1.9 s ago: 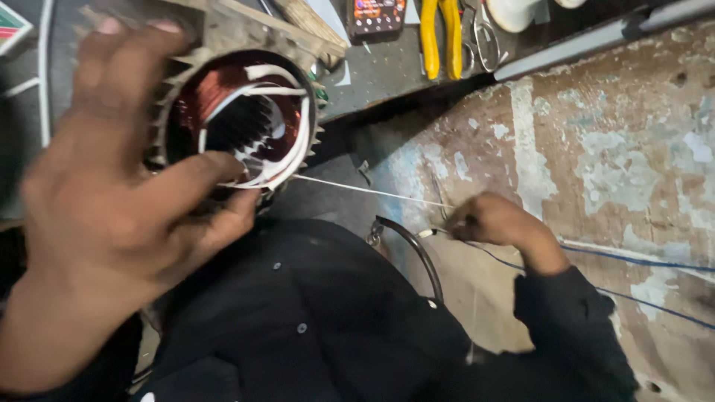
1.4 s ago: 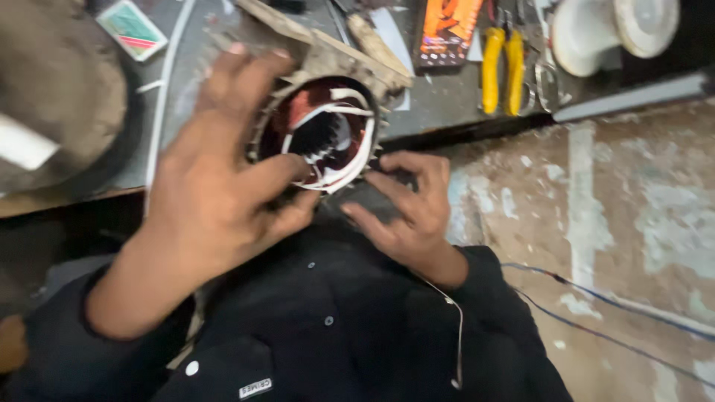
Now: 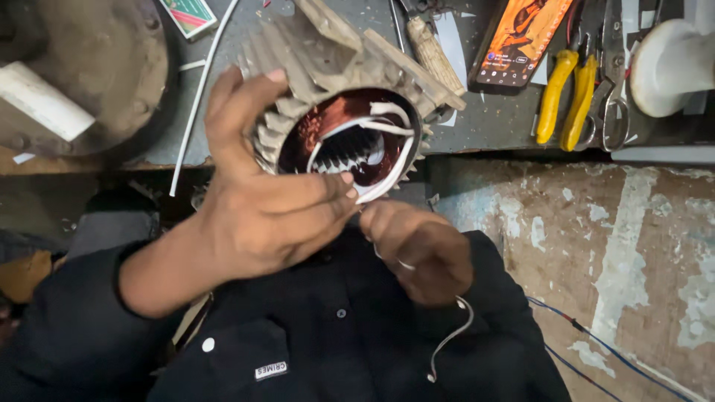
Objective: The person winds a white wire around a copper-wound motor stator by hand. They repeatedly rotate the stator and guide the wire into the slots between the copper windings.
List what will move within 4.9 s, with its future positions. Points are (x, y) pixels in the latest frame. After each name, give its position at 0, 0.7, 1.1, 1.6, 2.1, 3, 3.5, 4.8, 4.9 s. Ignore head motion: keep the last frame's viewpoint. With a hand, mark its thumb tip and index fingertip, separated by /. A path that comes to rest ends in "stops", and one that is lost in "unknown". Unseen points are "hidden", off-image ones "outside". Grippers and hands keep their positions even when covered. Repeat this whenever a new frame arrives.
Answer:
copper-wound motor stator in finned housing: (341, 117) (334, 121) (324, 104) (347, 123) (361, 130) (342, 121) (337, 107) stops
thin white binding wire: (460, 318) (383, 295) (346, 302) (379, 271) (424, 275) (435, 262) (440, 255) (374, 165) (374, 167)
left hand: (350, 207)/(345, 189) (342, 244)/(328, 233) (342, 217)/(333, 203) (353, 218)/(340, 196) (366, 217)/(351, 188) (371, 207)/(300, 88) (363, 197)/(307, 88) (365, 212)/(306, 99) (364, 211)/(306, 99)
right hand: (393, 265)/(410, 272) (367, 230)/(385, 212) (366, 218)/(377, 201) (433, 320)/(428, 328) (497, 389)/(493, 380) (472, 210)/(488, 203) (435, 171)/(435, 159) (373, 170)/(384, 157) (370, 169)/(378, 154)

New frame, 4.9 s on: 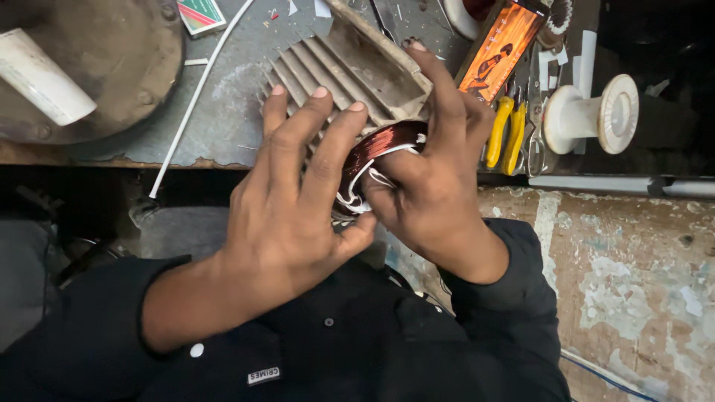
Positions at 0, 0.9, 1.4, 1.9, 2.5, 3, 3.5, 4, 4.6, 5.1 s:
copper-wound motor stator in finned housing: (363, 121) (358, 123) (359, 122) (356, 120) (384, 135) (391, 147) (391, 150) (398, 146) (421, 154) (429, 160)
thin white binding wire: (378, 176) (435, 228) (435, 232) (407, 206) (390, 185) (375, 172) (364, 200) (385, 209) (566, 294) (532, 339)
left hand: (367, 216)/(356, 109) (374, 218)/(359, 116) (374, 217)/(361, 117) (369, 209)/(361, 115) (374, 212)/(367, 109) (376, 207)/(370, 123) (375, 212)/(378, 124) (383, 206)/(382, 117) (391, 211)/(400, 94) (397, 223)/(414, 100)
right hand: (373, 178)/(384, 165) (379, 194)/(384, 176) (389, 198)/(388, 184) (378, 183)/(375, 156) (392, 186)/(378, 149) (398, 163)/(391, 146) (393, 173)/(401, 141) (406, 188)/(410, 165) (622, 335)/(614, 337) outside

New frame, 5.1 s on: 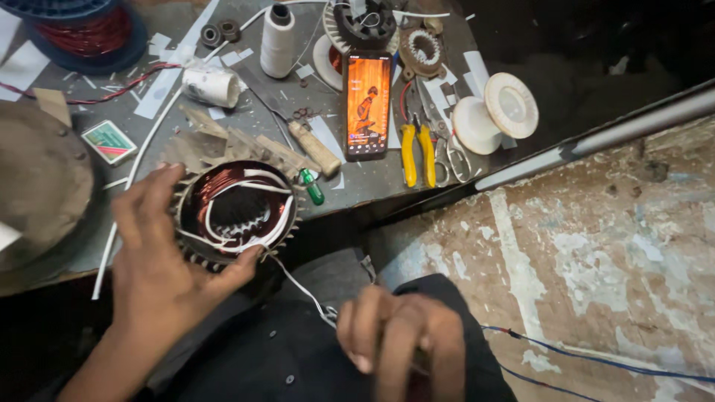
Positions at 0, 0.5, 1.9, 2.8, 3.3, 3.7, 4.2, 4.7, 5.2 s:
copper-wound motor stator in finned housing: (237, 195) (233, 194) (234, 200) (214, 185) (191, 174) (201, 177) stops
thin white binding wire: (313, 299) (306, 318) (290, 333) (246, 273) (271, 209) (272, 233) (261, 234) (234, 231) (238, 230)
left hand: (252, 252)/(171, 163) (249, 248)/(169, 163) (255, 256)/(170, 173) (249, 247)/(162, 168) (240, 235)/(161, 162) (244, 238)/(164, 164) (249, 245)/(167, 169) (244, 250)/(167, 171) (247, 253)/(170, 171)
right hand: (464, 394)/outside outside (365, 364)/(369, 356) (312, 238)/(318, 230) (282, 208)/(275, 202) (293, 229)/(278, 220) (271, 227)/(255, 217) (240, 220)/(241, 215) (247, 238)/(247, 224)

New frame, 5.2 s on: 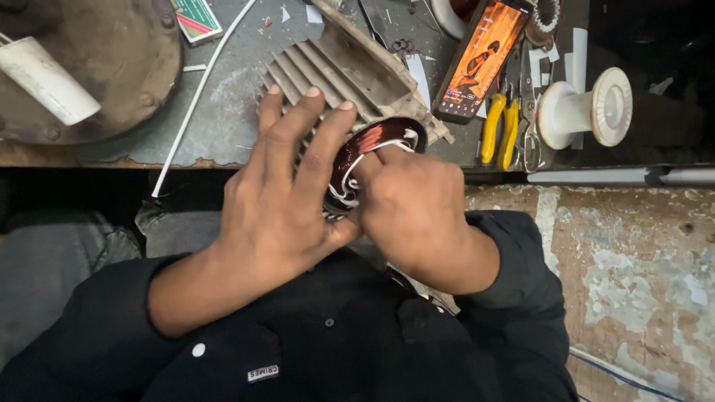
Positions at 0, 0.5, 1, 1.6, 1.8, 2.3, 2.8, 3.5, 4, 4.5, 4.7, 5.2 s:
copper-wound motor stator in finned housing: (355, 125) (357, 127) (358, 129) (356, 127) (357, 129) (358, 127) (359, 128) (360, 126) (373, 130) (361, 138) (364, 142) (371, 142)
thin white binding wire: (352, 188) (355, 187) (373, 221) (384, 216) (386, 226) (378, 201) (382, 212) (409, 209) (415, 288) (394, 280) (392, 288) (407, 306)
left hand: (353, 216)/(344, 109) (357, 210)/(342, 106) (357, 218)/(345, 111) (359, 210)/(342, 105) (359, 212)/(343, 108) (359, 209)/(349, 110) (362, 208)/(349, 111) (360, 210)/(344, 108) (366, 208)/(346, 102) (359, 215)/(337, 107) stops
right hand: (357, 199)/(366, 185) (373, 193)/(372, 179) (366, 191)/(367, 173) (367, 181)/(369, 168) (367, 182)/(373, 168) (371, 179)/(376, 174) (373, 188)/(371, 176) (381, 158)/(384, 150) outside outside outside (473, 338)/(490, 338)

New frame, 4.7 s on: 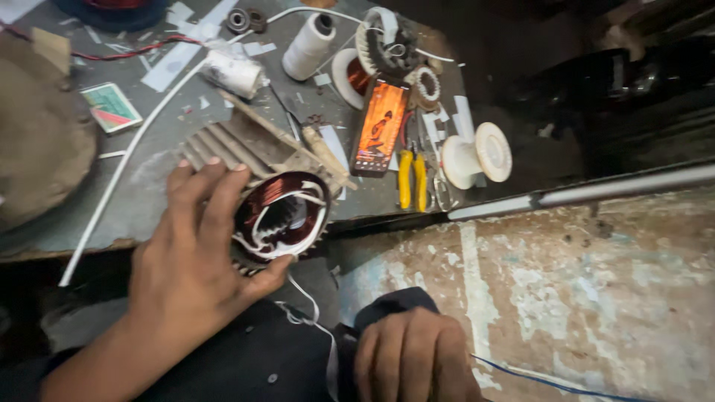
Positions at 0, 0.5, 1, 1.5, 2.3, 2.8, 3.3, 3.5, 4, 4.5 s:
copper-wound motor stator in finned housing: (270, 195) (276, 195) (272, 194) (274, 193) (277, 200) (275, 197) (271, 192) (258, 186) (258, 174) (262, 173)
thin white binding wire: (313, 322) (318, 332) (325, 317) (312, 296) (316, 312) (313, 309) (316, 288) (297, 265) (320, 233) (301, 236)
left hand: (282, 262)/(240, 169) (284, 261)/(243, 171) (285, 258)/(236, 168) (284, 263)/(238, 170) (285, 263)/(240, 174) (283, 263)/(238, 174) (277, 258)/(232, 171) (281, 251)/(222, 168) (283, 235)/(244, 170) (279, 241)/(246, 169)
right hand: (471, 396)/outside (381, 349)/(386, 344) (397, 387)/(399, 384) (370, 353)/(369, 354) outside/(357, 391) (387, 398)/(365, 387) (463, 375)/(456, 364) (377, 276)/(385, 263) (336, 226)/(333, 218) (317, 249)/(309, 233)

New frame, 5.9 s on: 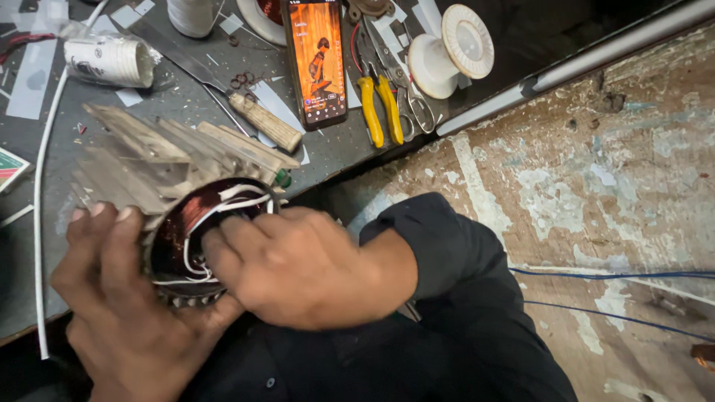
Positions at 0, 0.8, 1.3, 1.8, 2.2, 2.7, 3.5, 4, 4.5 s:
copper-wound motor stator in finned housing: (195, 218) (183, 216) (199, 214) (206, 221) (206, 223) (207, 224) (216, 220) (206, 221) (205, 223)
thin white binding wire: (207, 271) (215, 269) (219, 266) (217, 271) (217, 266) (222, 265) (262, 268) (257, 257) (271, 257)
left hand: (252, 275)/(128, 218) (237, 274)/(122, 220) (244, 269)/(122, 226) (244, 280)/(124, 237) (234, 276)/(130, 242) (227, 276)/(135, 242) (235, 274)/(134, 244) (237, 274)/(122, 243) (239, 271)/(125, 238)
right hand: (239, 284)/(230, 239) (233, 256)/(232, 233) (234, 254)/(229, 228) (229, 251)/(218, 228) (227, 237)/(220, 221) (234, 232)/(227, 222) (265, 274)/(272, 263) (259, 257)/(267, 249) (285, 247)/(295, 241)

